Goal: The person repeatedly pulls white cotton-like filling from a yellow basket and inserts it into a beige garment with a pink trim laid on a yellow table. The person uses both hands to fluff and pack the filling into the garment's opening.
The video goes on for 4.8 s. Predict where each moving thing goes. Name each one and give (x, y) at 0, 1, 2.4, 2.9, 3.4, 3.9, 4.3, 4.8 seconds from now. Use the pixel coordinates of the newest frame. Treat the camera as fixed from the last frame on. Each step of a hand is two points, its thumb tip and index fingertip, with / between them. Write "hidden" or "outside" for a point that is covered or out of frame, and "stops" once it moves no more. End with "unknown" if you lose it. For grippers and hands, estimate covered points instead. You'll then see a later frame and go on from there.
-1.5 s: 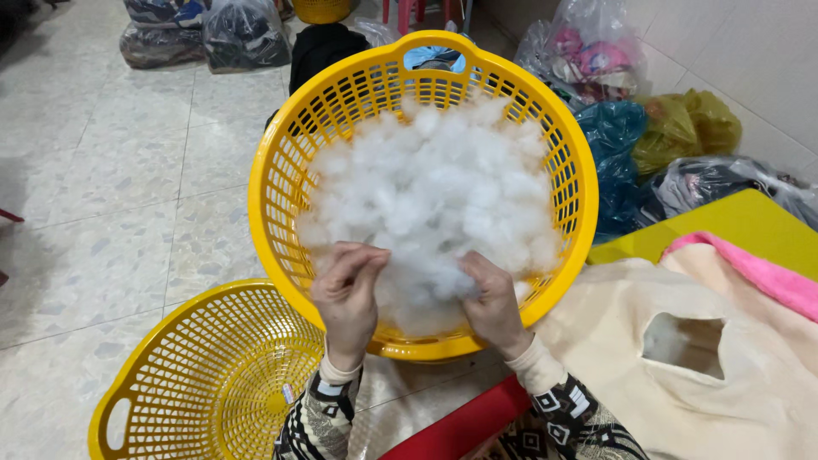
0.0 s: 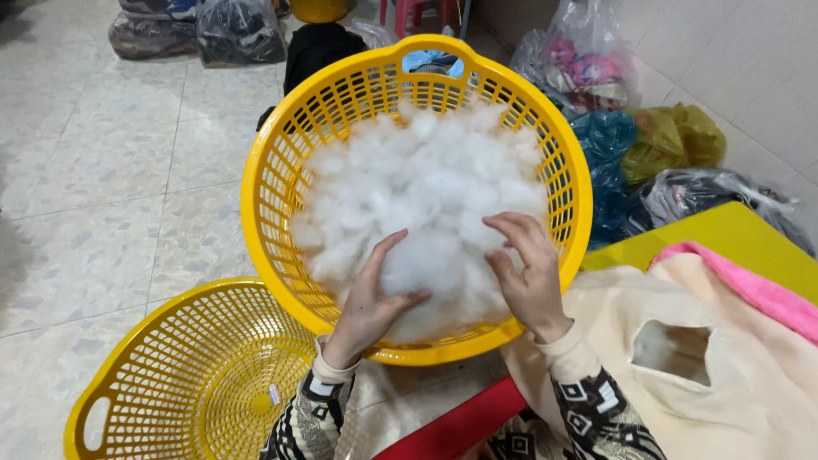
white stuffing clump: (424, 266) (424, 265) (422, 267) (437, 268) (436, 274) (444, 273) (436, 267) (430, 282)
left hand: (430, 294)/(408, 230) (416, 288)/(416, 242) (391, 259)/(396, 251) (347, 233)/(343, 209) (410, 249)/(408, 241) (356, 228)/(346, 203) (436, 290)/(421, 248) (425, 293)/(419, 272)
right hand: (485, 250)/(486, 217) (448, 266)/(449, 231) (432, 285)/(423, 261) (454, 285)/(445, 257) (439, 296)/(436, 277) (451, 295)/(449, 265) (458, 285)/(463, 252) (573, 232)/(578, 235)

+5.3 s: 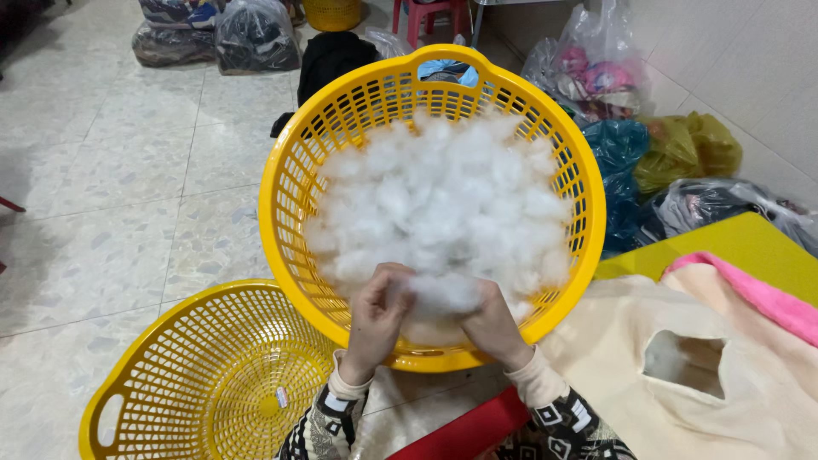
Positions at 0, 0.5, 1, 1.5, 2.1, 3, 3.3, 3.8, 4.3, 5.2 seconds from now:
white stuffing clump: (444, 293) (445, 284) (441, 283) (430, 284) (426, 271) (437, 283) (437, 308) (434, 289) (444, 290) (458, 278)
left hand: (414, 288)/(416, 282) (338, 249)/(333, 244) (440, 308)/(430, 273) (420, 299)/(423, 279) (415, 286)/(394, 244) (446, 321)/(412, 235) (440, 303)/(437, 287) (433, 293)/(425, 267) (410, 274)/(409, 273) (449, 304)/(431, 242)
right hand: (445, 307)/(433, 287) (452, 305)/(446, 292) (459, 299)/(461, 277) (598, 254)/(596, 262) (423, 292)/(428, 259) (453, 295)/(460, 268) (455, 289)/(458, 285) (519, 214)/(531, 191) (457, 296)/(443, 279) (462, 295)/(459, 275)

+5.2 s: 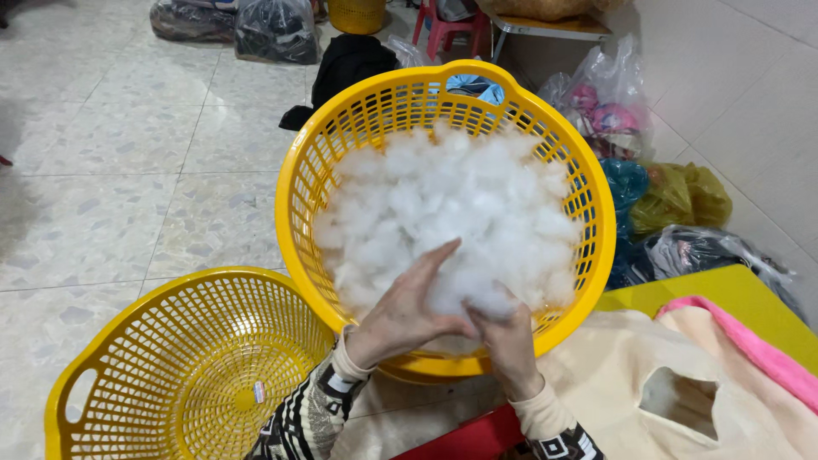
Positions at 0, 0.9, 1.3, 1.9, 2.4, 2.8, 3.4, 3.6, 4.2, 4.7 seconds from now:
white stuffing clump: (470, 291) (437, 277) (439, 290) (453, 304) (462, 314) (461, 311) (450, 298) (446, 308) hidden hidden
left hand: (465, 316)/(453, 253) (426, 288)/(425, 264) (373, 258)/(370, 256) (443, 302)/(455, 268) (388, 250)/(382, 233) (452, 317)/(456, 308) (436, 293)/(439, 276) (438, 296)/(430, 288) (434, 262)/(430, 185) (438, 280)/(442, 244)
right hand: (469, 309)/(468, 289) (462, 303)/(476, 254) (454, 311)/(447, 299) (454, 323)/(453, 297) (462, 315)/(467, 308) (482, 308)/(481, 301) (504, 287)/(517, 259) (458, 309)/(461, 301) (486, 301)/(518, 251) (465, 288)/(467, 248)

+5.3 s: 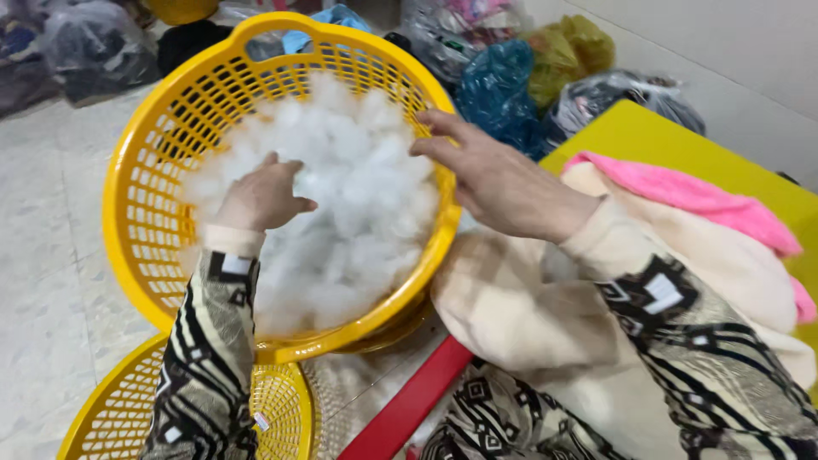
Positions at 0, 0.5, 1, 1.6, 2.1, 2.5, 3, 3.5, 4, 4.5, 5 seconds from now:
large white stuffing clump: hidden (542, 257) (572, 284) (659, 273) (734, 198) (353, 216) (302, 217) (346, 217) (328, 264) (351, 253) (364, 266)
beige plush cover with pink trim: (626, 294) (635, 284) (631, 277) (614, 335) (573, 280) stops
left hand: (314, 209)/(301, 165) (520, 234)/(494, 214) (509, 246)/(511, 249) (527, 255)/(523, 258) (530, 247)/(525, 212) (141, 132)/(261, 109) (290, 209)/(350, 220) (311, 206)/(307, 194) (215, 179)/(223, 168) (331, 223)/(329, 184) (369, 255)/(370, 250)
right hand: (468, 188)/(425, 153) (548, 275)/(571, 247) (554, 266)/(552, 248) (661, 288)/(666, 268) (782, 175)/(793, 142) (373, 257)/(353, 250) (348, 239)/(320, 225) (373, 230)/(368, 141) (341, 266)/(342, 256) (360, 243)/(360, 223) (367, 195)/(370, 191)

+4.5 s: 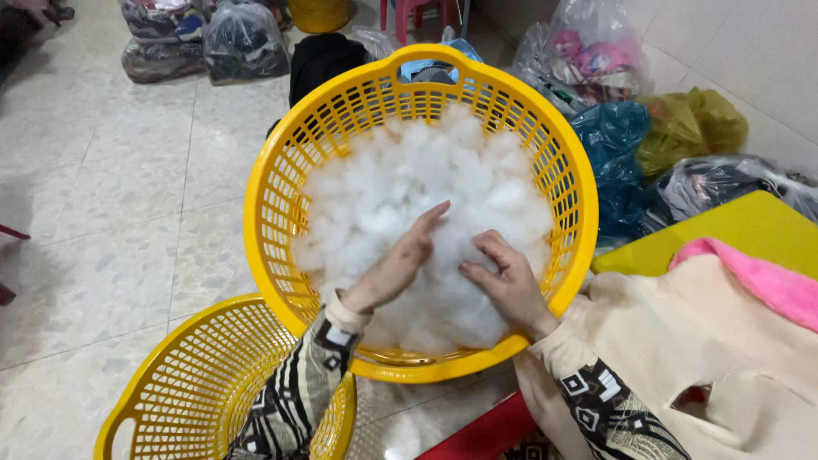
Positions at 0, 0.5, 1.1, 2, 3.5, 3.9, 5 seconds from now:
large white stuffing clump: (450, 275) (470, 292) (453, 276) (459, 299) (448, 293) (445, 289) (444, 272)
left hand: (440, 243)/(442, 204) (468, 281)/(468, 276) (435, 230)/(450, 232) (465, 298)/(469, 285) (377, 198)/(372, 180) (424, 234)/(429, 232) (457, 290)/(459, 253)
right hand: (460, 267)/(462, 247) (497, 227)/(503, 224) (444, 289)/(464, 246) (472, 269)/(464, 247) (455, 296)/(443, 281) (454, 296)/(443, 277) (465, 274)/(465, 263)

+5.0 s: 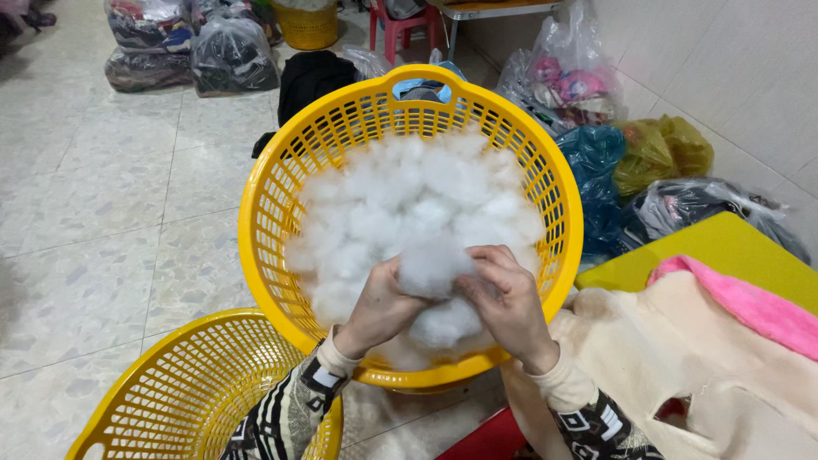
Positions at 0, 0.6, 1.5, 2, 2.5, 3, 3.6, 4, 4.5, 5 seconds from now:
large white stuffing clump: (437, 284) (421, 310) (433, 302) (412, 309) (424, 293) (440, 316) (426, 291) (433, 300) (438, 287) (438, 311)
left hand: (450, 301)/(451, 265) (414, 323)/(417, 299) (429, 311)/(403, 278) (386, 296)/(391, 281) (375, 260)/(367, 220) (447, 339)/(446, 315) (413, 295)/(416, 273) (330, 252)/(327, 248) (437, 325)/(405, 234) (436, 316)/(442, 295)
right hand: (458, 285)/(457, 275) (550, 226)/(540, 226) (457, 204)/(466, 161) (413, 315)/(412, 303) (443, 304)/(439, 288) (473, 282)/(475, 268) (429, 321)/(443, 252) (445, 323)/(453, 270) (439, 333)/(475, 247) (497, 283)/(500, 276)

